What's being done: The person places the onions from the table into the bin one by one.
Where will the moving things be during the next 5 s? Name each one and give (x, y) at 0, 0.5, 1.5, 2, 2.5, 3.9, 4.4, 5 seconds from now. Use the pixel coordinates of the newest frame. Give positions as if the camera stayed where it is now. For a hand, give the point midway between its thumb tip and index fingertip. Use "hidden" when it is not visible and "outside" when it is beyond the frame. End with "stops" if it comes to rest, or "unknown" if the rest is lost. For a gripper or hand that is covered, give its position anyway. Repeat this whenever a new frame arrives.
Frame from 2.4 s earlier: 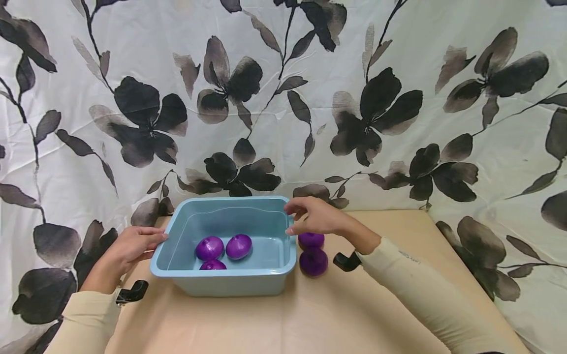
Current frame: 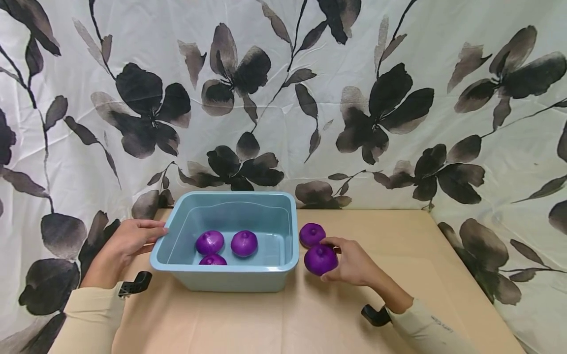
purple onion: (321, 260) (321, 258) (284, 248) (262, 241) (242, 233) (218, 247) (223, 251) (228, 251)
right hand: (328, 262) (328, 260) (292, 249) (269, 242) (250, 233) (226, 247) (231, 252) (235, 251)

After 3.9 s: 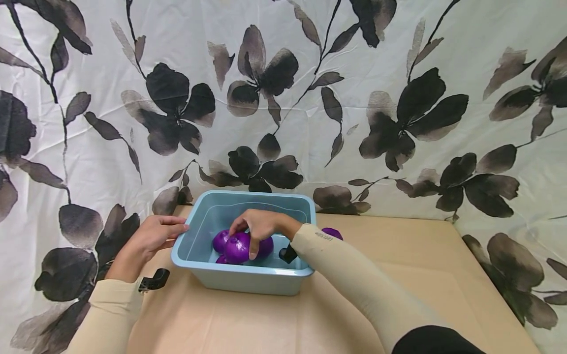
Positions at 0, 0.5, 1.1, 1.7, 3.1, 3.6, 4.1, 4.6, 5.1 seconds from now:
purple onion: (237, 248) (242, 251) (246, 252) (245, 258) (252, 260) stops
right hand: (244, 248) (249, 253) (253, 252) (251, 258) (336, 231) (335, 239) (336, 241) (338, 240) (342, 238)

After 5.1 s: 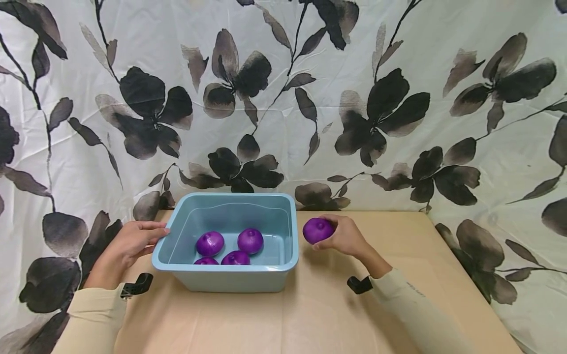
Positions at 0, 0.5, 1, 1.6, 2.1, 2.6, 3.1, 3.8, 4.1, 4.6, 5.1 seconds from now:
purple onion: (318, 231) (320, 225) (316, 222) (296, 219) (280, 224) (276, 228) (269, 234) (262, 239) (261, 239) (260, 241) (261, 245)
right hand: (322, 233) (325, 228) (320, 225) (301, 221) (286, 226) (280, 231) (274, 238) (269, 242) (267, 243) (268, 244) (269, 248)

